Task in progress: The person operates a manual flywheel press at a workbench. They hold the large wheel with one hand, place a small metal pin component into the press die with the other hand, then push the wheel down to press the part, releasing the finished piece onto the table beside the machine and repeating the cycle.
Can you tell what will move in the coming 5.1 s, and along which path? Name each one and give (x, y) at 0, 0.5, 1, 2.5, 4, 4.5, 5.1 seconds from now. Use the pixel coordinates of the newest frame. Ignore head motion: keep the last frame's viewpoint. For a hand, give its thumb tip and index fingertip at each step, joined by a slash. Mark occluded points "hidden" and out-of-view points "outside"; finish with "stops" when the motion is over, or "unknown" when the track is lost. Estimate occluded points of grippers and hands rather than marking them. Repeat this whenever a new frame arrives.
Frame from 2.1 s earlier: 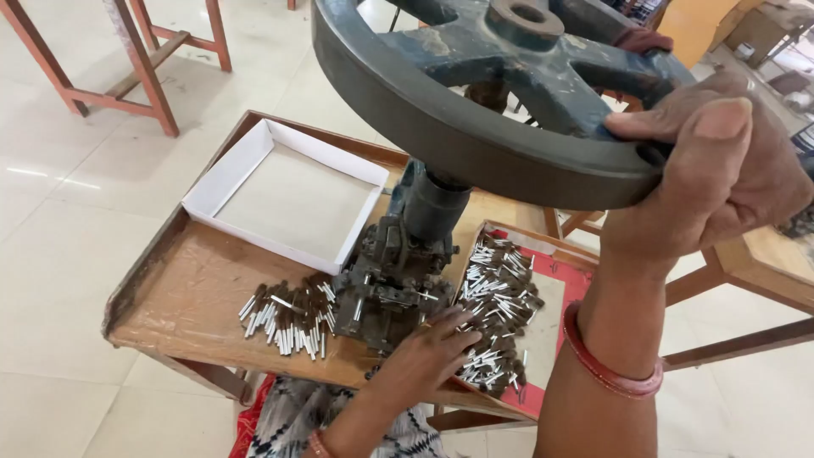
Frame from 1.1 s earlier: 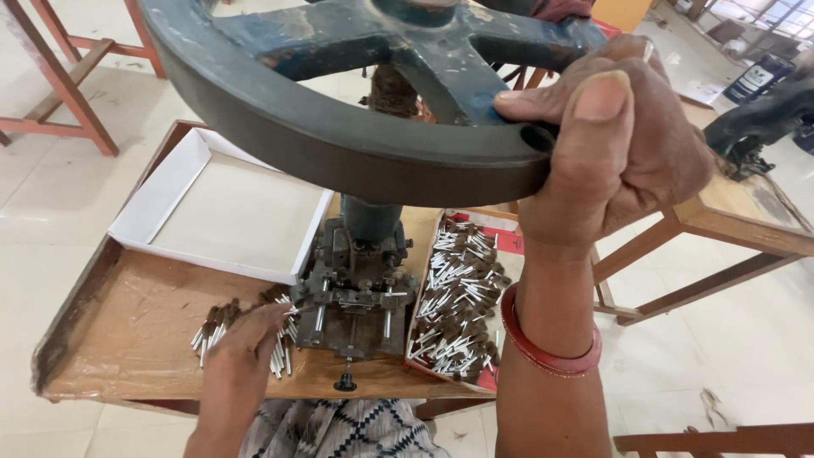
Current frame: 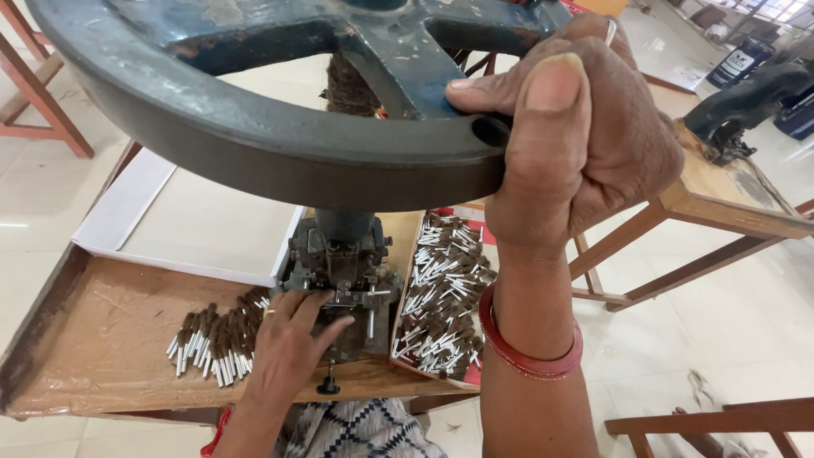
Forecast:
large blue-grey press flywheel: (360, 6) (358, 26) outside outside outside (333, 5) outside
metal pin with brown tip: (334, 299) (341, 302) (355, 299) hidden hidden hidden hidden
metal pin with brown tip: hidden hidden hidden (155, 358) (331, 294) (335, 302) hidden
metal pin with brown tip: hidden hidden hidden hidden (138, 355) (138, 355) (127, 382)
left hand: (345, 313)/(329, 294) (346, 336)/(336, 309) (353, 310)/(348, 297) (154, 365)/(142, 358) (347, 342)/(332, 303) (346, 321)/(334, 303) (174, 372)/(159, 369)
right hand: (558, 73)/(484, 100) (429, 100)/(435, 183) (551, 53)/(471, 98) (513, 78)/(494, 72) (608, 64)/(527, 107) (481, 126)/(433, 129) (461, 60)/(425, 84)

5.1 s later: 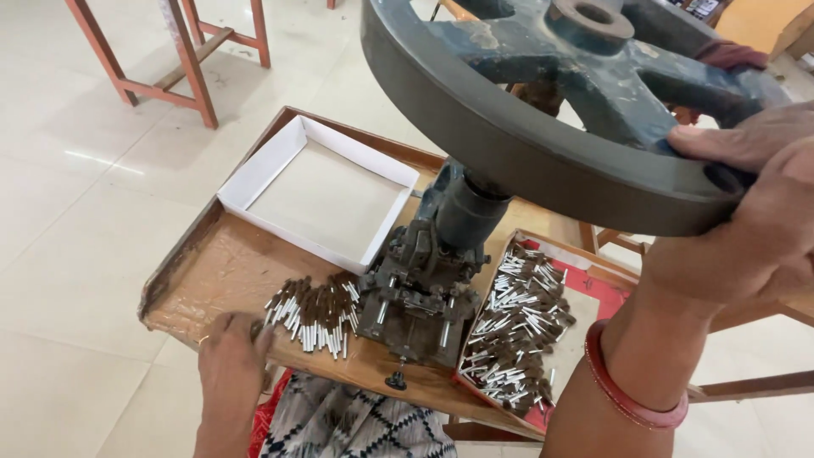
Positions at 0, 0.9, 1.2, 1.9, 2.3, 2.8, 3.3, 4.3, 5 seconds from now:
large blue-grey press flywheel: (585, 36) (597, 58) (603, 56) (576, 51) (593, 56) (583, 56) (605, 54) (579, 42) (589, 59)
metal pin with brown tip: (259, 326) (448, 309) (450, 303) (437, 308) hidden hidden hidden hidden hidden
metal pin with brown tip: hidden (281, 300) (281, 300) (281, 300) (281, 300) (281, 300) (281, 300) (247, 301) (358, 303)
left hand: (268, 328)/(257, 322) (432, 359)/(417, 306) (427, 359)/(421, 311) (414, 322)/(427, 309) (470, 376)/(472, 356) (452, 360)/(482, 330) (271, 305)/(266, 301) (235, 306)/(231, 302) (427, 331)/(408, 299)
right hand: (689, 128)/(623, 139) outside/(746, 170) outside/(727, 172) (811, 150)/(679, 183) (804, 178)/(709, 160) (801, 190)/(719, 173) outside/(740, 175) outside/(726, 160) outside/(736, 164)

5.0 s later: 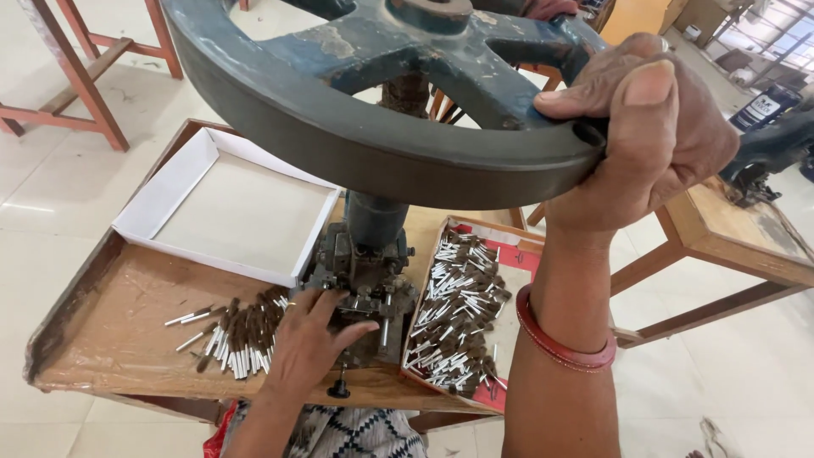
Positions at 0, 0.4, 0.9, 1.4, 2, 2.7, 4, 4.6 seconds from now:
large blue-grey press flywheel: (426, 22) (430, 7) (374, 21) (426, 35) (423, 20) (431, 10) (411, 29) (435, 21)
metal pin with brown tip: (280, 310) (353, 296) hidden hidden hidden hidden hidden hidden
metal pin with brown tip: (187, 317) (187, 317) (187, 317) (187, 317) (308, 313) (356, 294) hidden hidden
metal pin with brown tip: (201, 317) (201, 317) (201, 317) (201, 317) (201, 317) (201, 317) (203, 326) (356, 297)
left hand: (367, 323)/(344, 296) (361, 348)/(351, 300) (355, 329)/(346, 307) (335, 326)/(323, 340) (302, 326)/(305, 315) (360, 341)/(351, 304) (207, 332)/(196, 329) (367, 345)/(352, 296)
right hand: (662, 81)/(577, 107) (673, 73)/(578, 105) (338, 115)/(355, 142) (598, 83)/(528, 115) (667, 86)/(581, 107) (667, 91)/(576, 123) (626, 111)/(578, 94) (680, 85)/(585, 108)

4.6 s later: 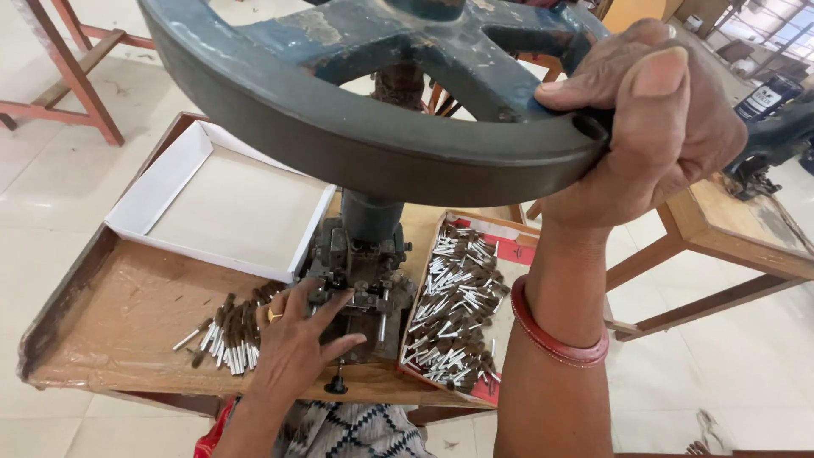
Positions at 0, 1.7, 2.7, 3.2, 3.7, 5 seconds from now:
large blue-grey press flywheel: (424, 10) hidden (422, 3) (376, 4) outside (437, 9)
metal pin with brown tip: (191, 336) (183, 329) (353, 293) (347, 301) hidden hidden
metal pin with brown tip: hidden hidden hidden hidden (206, 325) (355, 294)
left hand: (363, 342)/(347, 293) (183, 347)/(172, 346) (358, 340)/(349, 302) (348, 319)/(358, 304) (221, 329)/(215, 320) (364, 345)/(350, 297)

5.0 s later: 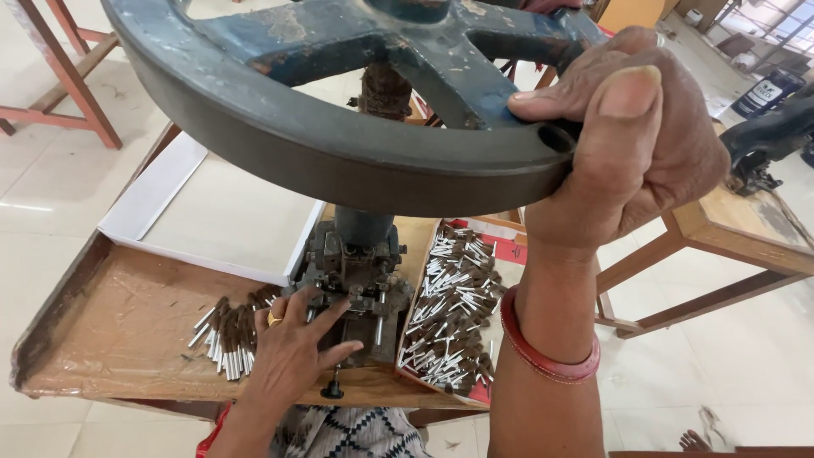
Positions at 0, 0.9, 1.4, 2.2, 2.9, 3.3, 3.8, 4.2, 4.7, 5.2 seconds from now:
large blue-grey press flywheel: (410, 13) (365, 10) (395, 10) (398, 13) (358, 3) outside (389, 12) (408, 18) (372, 41) outside
metal pin with brown tip: hidden (127, 340) (185, 329) (334, 307) (344, 318) hidden hidden hidden hidden hidden
metal pin with brown tip: hidden hidden hidden (195, 326) (195, 326) (204, 318) (331, 311) (348, 305) hidden hidden
left hand: (358, 350)/(343, 302) (414, 352)/(416, 332) (199, 348)/(189, 344) (359, 354)/(346, 306) (350, 332)/(376, 308) (221, 317)/(217, 319) (325, 323)/(322, 316) (359, 351)/(345, 307) (355, 338)/(344, 328) (398, 340)/(410, 319)
right hand: (636, 93)/(554, 109) (565, 68)/(509, 105) (608, 76)/(535, 101) (653, 95)/(576, 112) (597, 78)/(530, 124) (607, 75)/(543, 103) (610, 114)/(582, 90) (672, 77)/(584, 111) (306, 122)/(331, 144) (496, 111)/(441, 125)

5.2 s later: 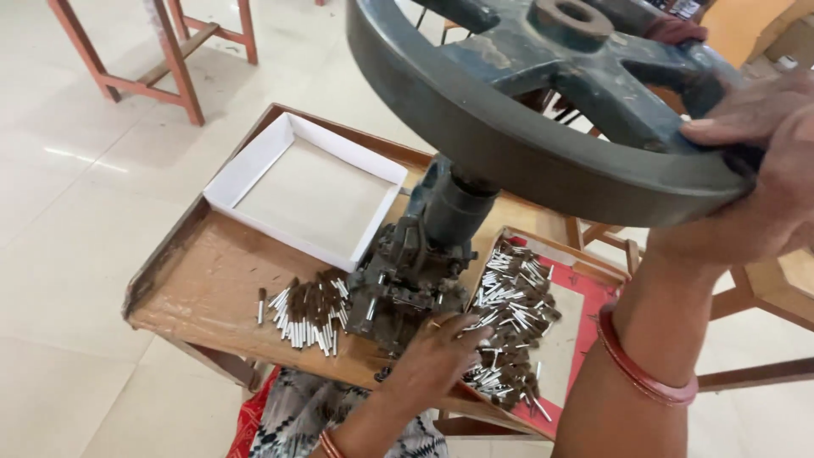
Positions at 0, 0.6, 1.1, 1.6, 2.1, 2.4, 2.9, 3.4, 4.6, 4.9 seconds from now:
large blue-grey press flywheel: (567, 33) (584, 42) (594, 45) (600, 47) (576, 56) (574, 46) (571, 50) (590, 45) (578, 48) (572, 39)
metal pin with brown tip: hidden (284, 286) (410, 304) (416, 300) hidden hidden hidden hidden hidden hidden
metal pin with brown tip: hidden hidden (278, 295) (278, 295) (278, 295) (278, 295) (290, 289) (419, 300) hidden hidden
left hand: (460, 349)/(474, 332) (272, 307)/(269, 301) (419, 318)/(403, 303) (417, 355)/(411, 308) (417, 327)/(410, 306) (444, 352)/(468, 334) (285, 302)/(280, 299) (434, 326)/(408, 302) (450, 356)/(440, 345) (250, 326)/(240, 327)
right hand: (696, 152)/(610, 155) (799, 153)/(694, 157) outside/(715, 162) outside/(712, 170) (577, 145)/(556, 171) outside/(713, 154) (774, 154)/(682, 149) (809, 160)/(720, 152) (792, 163)/(718, 151) (713, 239)/(696, 152)

